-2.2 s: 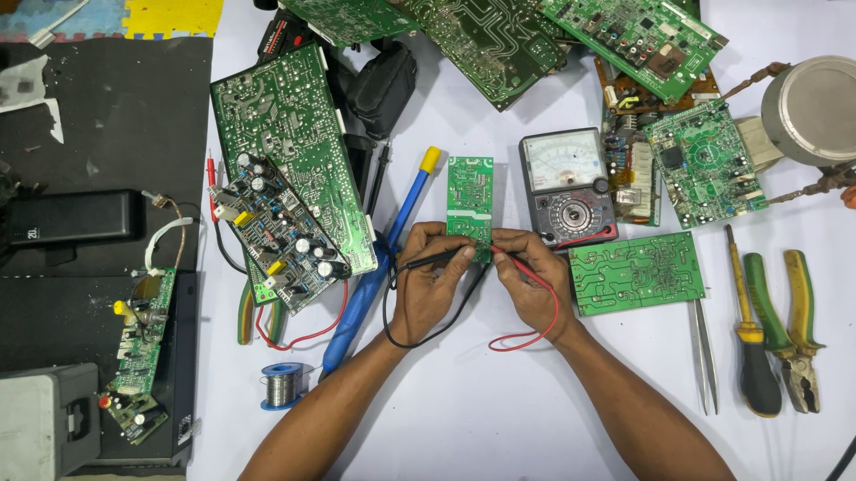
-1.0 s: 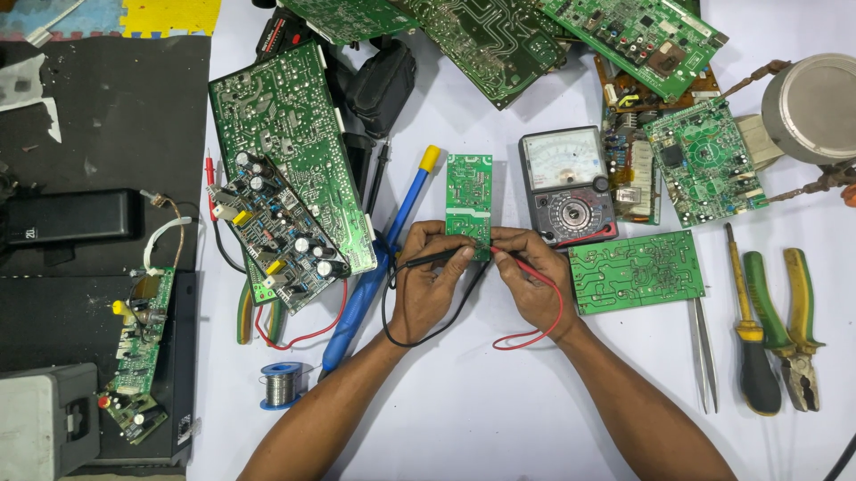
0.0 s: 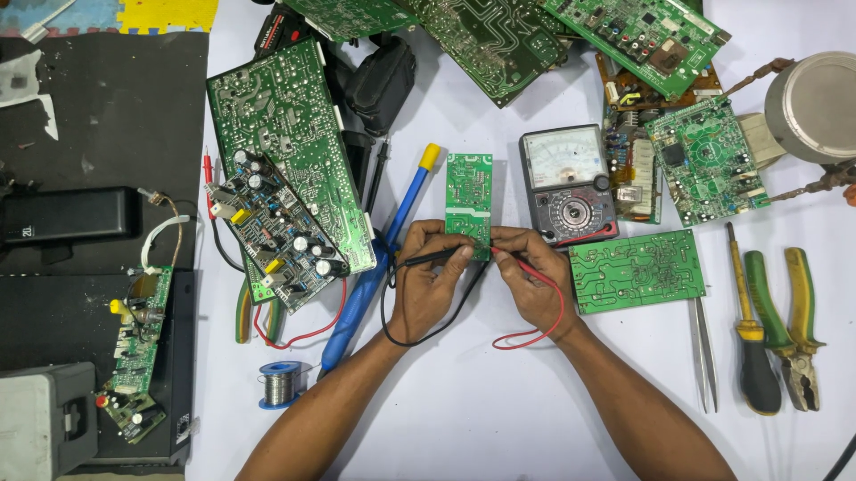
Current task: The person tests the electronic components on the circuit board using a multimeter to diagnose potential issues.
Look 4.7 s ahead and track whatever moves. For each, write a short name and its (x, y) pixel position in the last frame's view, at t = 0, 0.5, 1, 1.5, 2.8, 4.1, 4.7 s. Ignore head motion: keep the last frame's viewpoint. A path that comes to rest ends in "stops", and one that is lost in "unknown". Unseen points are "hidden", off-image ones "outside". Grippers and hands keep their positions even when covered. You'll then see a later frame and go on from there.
small green circuit board with white stripe: (468, 207) (469, 208) (469, 207) (468, 213) (473, 238) (474, 245) (474, 246)

